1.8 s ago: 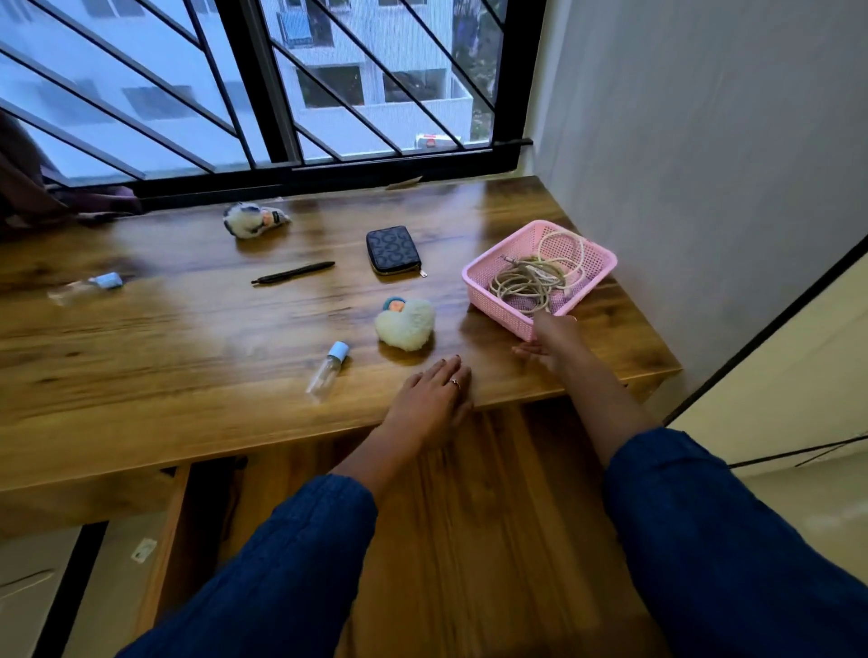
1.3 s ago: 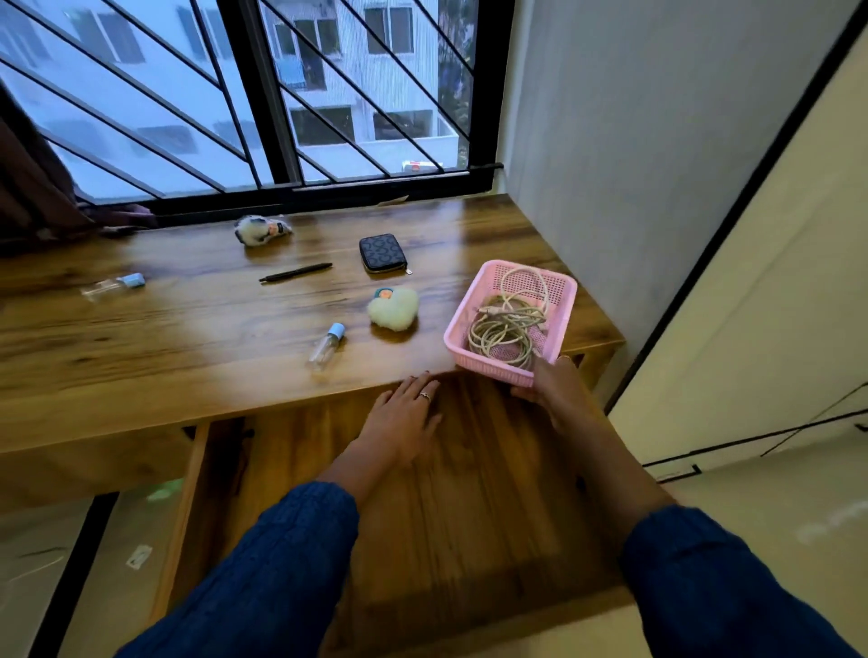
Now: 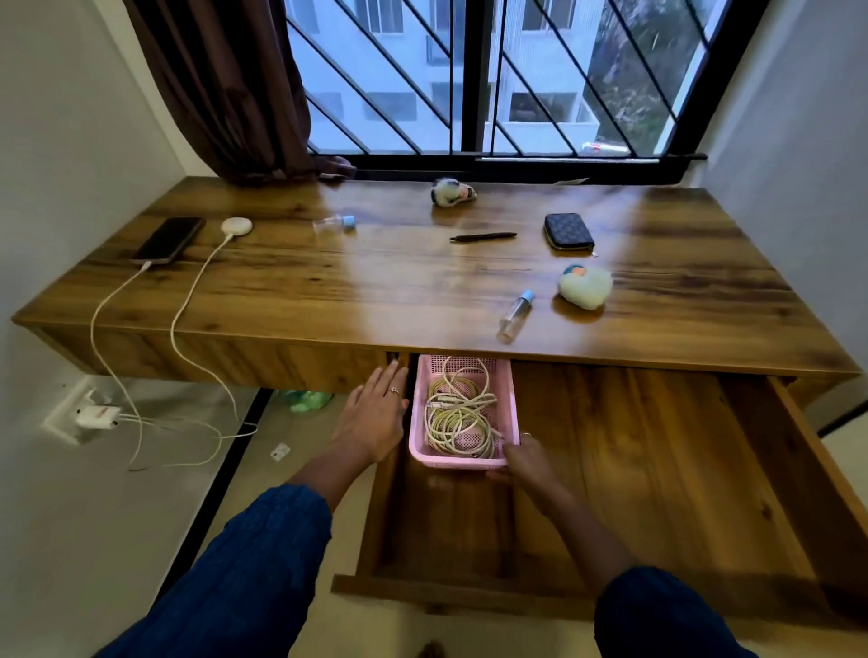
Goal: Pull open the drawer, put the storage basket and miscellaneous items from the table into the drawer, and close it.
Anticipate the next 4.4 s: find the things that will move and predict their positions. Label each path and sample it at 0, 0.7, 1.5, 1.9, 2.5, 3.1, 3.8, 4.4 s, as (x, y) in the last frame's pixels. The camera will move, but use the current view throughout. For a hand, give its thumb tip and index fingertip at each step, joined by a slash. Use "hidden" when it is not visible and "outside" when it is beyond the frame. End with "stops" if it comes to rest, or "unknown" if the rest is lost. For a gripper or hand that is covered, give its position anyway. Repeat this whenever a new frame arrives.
fluffy heart-shaped plush doll: (585, 286) (585, 286) (572, 298) (559, 372) (531, 446) (532, 453) stops
left hand: (403, 396)/(401, 359) (503, 336)/(496, 300) (525, 312)/(508, 284) (507, 348)/(492, 314) (463, 371)/(453, 332) (533, 315)/(523, 278) (579, 304)/(556, 261) (577, 304)/(554, 265)
right hand: (505, 449)/(498, 443) (554, 343)/(564, 358) (569, 307)/(571, 284) (555, 399)/(556, 360) (516, 459)/(527, 429) (579, 348)/(588, 341) (562, 251)/(586, 234) (558, 254)/(585, 231)

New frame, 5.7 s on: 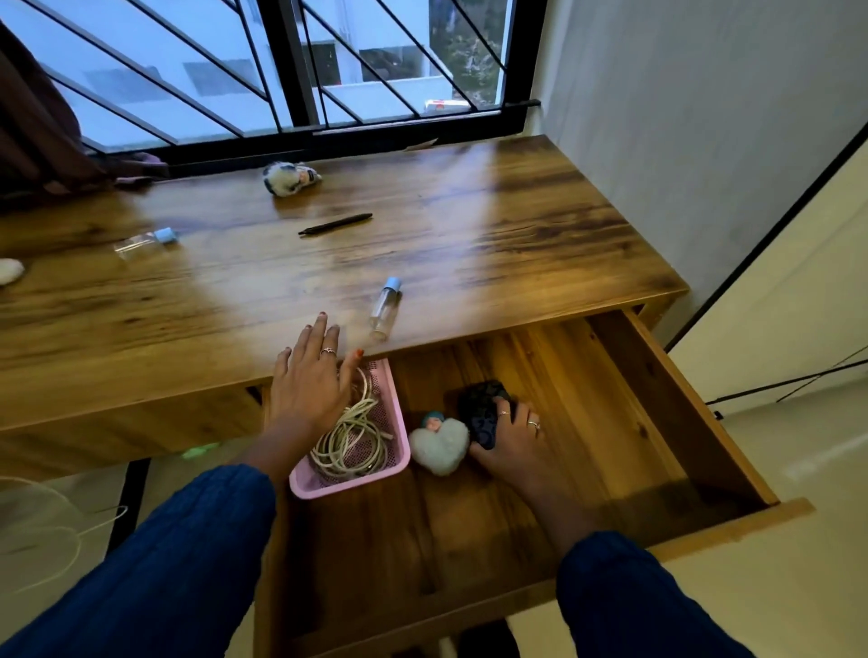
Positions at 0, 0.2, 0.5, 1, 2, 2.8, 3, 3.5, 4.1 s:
small clear bottle with blue cap: (385, 307) (385, 307) (385, 307) (440, 329) (540, 369) (536, 374) stops
left hand: (354, 351)/(333, 324) (351, 352)/(330, 323) (383, 355)/(367, 331) (359, 339)/(361, 334) (373, 349)/(380, 349) (377, 355)/(377, 345) (355, 356)/(357, 330) (329, 360)/(320, 283) (333, 365)/(324, 288)
right hand: (470, 442)/(501, 397) (471, 433)/(503, 397) (450, 324)/(465, 298) (375, 292)/(377, 292) (539, 382)/(532, 377) (516, 353)/(503, 339) (465, 324)/(454, 316) (343, 275)/(341, 257) (334, 227)/(325, 224)

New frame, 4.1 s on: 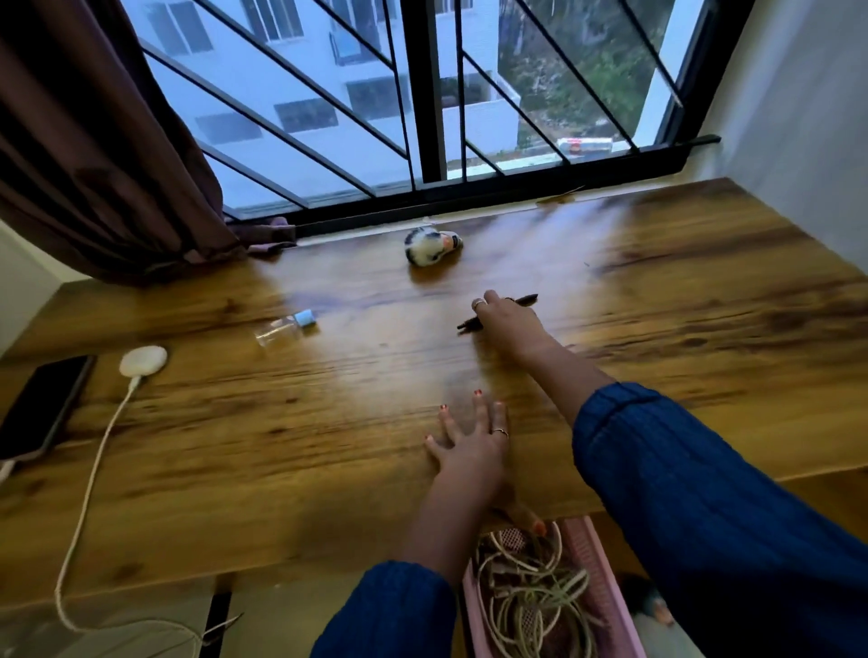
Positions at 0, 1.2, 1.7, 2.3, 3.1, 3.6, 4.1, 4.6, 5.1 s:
black pen: (498, 313) outside outside stops
black and white plush doll: (431, 246) (431, 246) (431, 246) (431, 246) (430, 275) (657, 392) outside outside outside
left hand: (524, 517)/(496, 399) (549, 565)/(531, 521) (531, 524)/(514, 494) (417, 406)/(400, 332) (411, 373)/(406, 348) (528, 414)/(513, 384) (654, 506)/(632, 459) (642, 498)/(623, 452) (573, 492)/(546, 447)
right hand: (499, 314)/(483, 307) outside (688, 619)/(669, 586) (458, 321)/(457, 304) (427, 294)/(423, 284) (654, 429)/(651, 364) outside outside (780, 472)/(797, 429)

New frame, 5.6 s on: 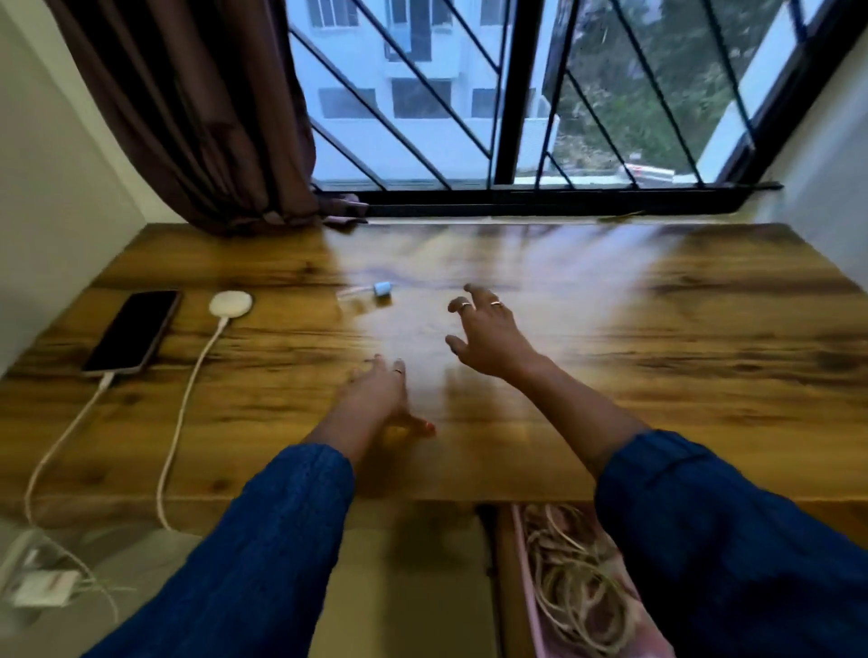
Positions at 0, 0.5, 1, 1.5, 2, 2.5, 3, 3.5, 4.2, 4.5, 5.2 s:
small clear bottle with blue cap: (365, 294) (357, 299) (429, 325) (766, 468) outside outside outside outside outside outside hidden
wooden drawer: (651, 583) (651, 583) (651, 583) (651, 583) (651, 583) (651, 583) (651, 583) (651, 583) outside outside (737, 545)
left hand: (432, 432)/(396, 368) (426, 421)/(400, 350) (433, 426)/(401, 373) (565, 501)/(519, 467) outside/(686, 569) outside outside outside outside outside (705, 623)/(695, 545)
right hand: (450, 337)/(455, 304) (375, 292)/(366, 271) (456, 330)/(434, 310) (797, 490)/(771, 449) outside outside outside outside outside outside (777, 621)/(767, 549)

